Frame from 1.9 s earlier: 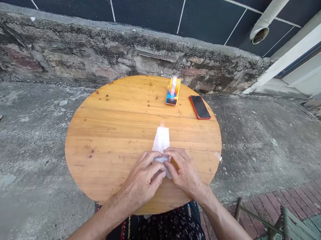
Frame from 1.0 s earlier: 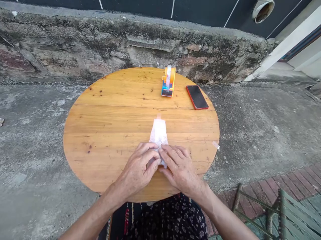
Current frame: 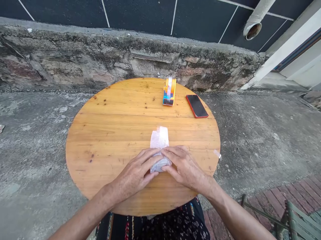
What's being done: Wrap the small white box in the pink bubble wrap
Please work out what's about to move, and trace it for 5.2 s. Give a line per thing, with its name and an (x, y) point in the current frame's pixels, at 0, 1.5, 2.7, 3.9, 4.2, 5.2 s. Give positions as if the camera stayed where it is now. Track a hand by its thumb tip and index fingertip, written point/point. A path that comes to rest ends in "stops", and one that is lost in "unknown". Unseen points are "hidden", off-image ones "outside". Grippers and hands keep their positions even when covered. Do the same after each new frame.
small white box: (160, 163) (160, 160) (162, 146) (162, 165) (162, 165) (162, 146)
left hand: (158, 169)/(167, 156) (153, 164)/(165, 152) (159, 153)/(166, 145) (154, 167)/(166, 156) (155, 167)/(166, 157) (162, 154)/(169, 142)
right hand: (164, 166)/(160, 153) (162, 140)/(164, 145) (170, 142)/(160, 143) (162, 147)/(160, 148) (162, 148)/(160, 149) (172, 148)/(168, 139)

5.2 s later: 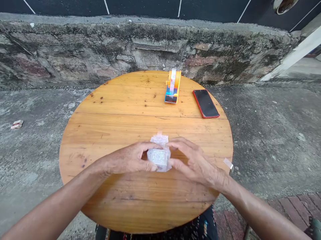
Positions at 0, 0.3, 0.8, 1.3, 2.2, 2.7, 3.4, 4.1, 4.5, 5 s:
small white box: (159, 157) (158, 156) (159, 148) (158, 161) (158, 161) (158, 161) (158, 160) (158, 162) (155, 160) (157, 159)
pink bubble wrap: (159, 153) (159, 153) (158, 148) (158, 160) (159, 160) (159, 160) (158, 160) (159, 160) (154, 156) (158, 160)
left hand: (157, 168)/(168, 151) (160, 162)/(170, 149) (157, 145)/(158, 142) (150, 166)/(152, 153) (153, 172)/(158, 163) (154, 173)/(158, 162) (154, 171)/(157, 162) (156, 170)/(157, 163) (155, 171)/(158, 164) (154, 173)/(158, 164)
right hand: (171, 160)/(165, 148) (163, 168)/(161, 152) (161, 151)/(154, 140) (159, 166)/(152, 153) (156, 148)/(160, 147) (160, 141)/(161, 145) (158, 148)/(159, 154) unknown

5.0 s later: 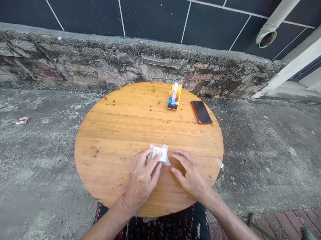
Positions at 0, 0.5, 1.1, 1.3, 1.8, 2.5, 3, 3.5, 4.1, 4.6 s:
small white box: (160, 154) (160, 150) stops
pink bubble wrap: (160, 155) (160, 150) stops
left hand: (157, 163)/(161, 154) (158, 158)/(162, 150) (156, 156)/(161, 147) (156, 155)/(161, 147) (156, 155)/(161, 148) (147, 153)/(144, 146) (135, 151)/(136, 144) (135, 152)/(137, 146) (143, 152)/(145, 148) (154, 157)/(149, 140)
right hand: (175, 168)/(172, 157) (167, 159)/(165, 152) (169, 146)/(162, 139) (168, 146)/(160, 141) (172, 147)/(165, 143) (180, 174)/(177, 164) (179, 174)/(174, 171) (178, 176)/(173, 173) (181, 173)/(177, 169) (167, 155)/(166, 144)

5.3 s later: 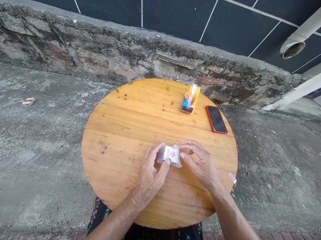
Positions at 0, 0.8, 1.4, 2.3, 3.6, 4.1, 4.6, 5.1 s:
right hand: (183, 153)/(179, 148) (173, 150)/(172, 148) (176, 147)/(173, 148) (174, 146)/(172, 149) (173, 150)/(174, 148) (175, 146)/(173, 149) stops

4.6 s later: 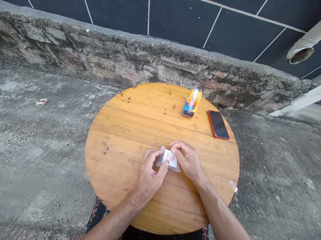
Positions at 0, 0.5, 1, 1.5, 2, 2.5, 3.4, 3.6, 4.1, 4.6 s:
small white box: (170, 159) (170, 159) (170, 159) (170, 160) (170, 163) (169, 167) (169, 182) (173, 176) (172, 174) (171, 171)
pink bubble wrap: (169, 159) (168, 160) (168, 160) (169, 160) (170, 162) (171, 164) (172, 172) (177, 166) (175, 161) (175, 160)
left hand: (165, 161)/(166, 153) (165, 161)/(165, 154) (165, 161)/(165, 154) (165, 162)/(165, 155) (168, 168)/(170, 151) (168, 171)/(169, 157) (159, 187)/(171, 172) (161, 181)/(175, 171) (165, 180)/(174, 175) (165, 178)/(173, 172)
right hand: (174, 148)/(172, 153) (174, 148)/(173, 152) (175, 147)/(174, 151) (175, 147)/(174, 150) (178, 146)/(176, 149) (180, 146)/(179, 149) (186, 144)/(183, 146) (189, 136)/(187, 140) (185, 125)/(184, 129) (183, 124)/(182, 127)

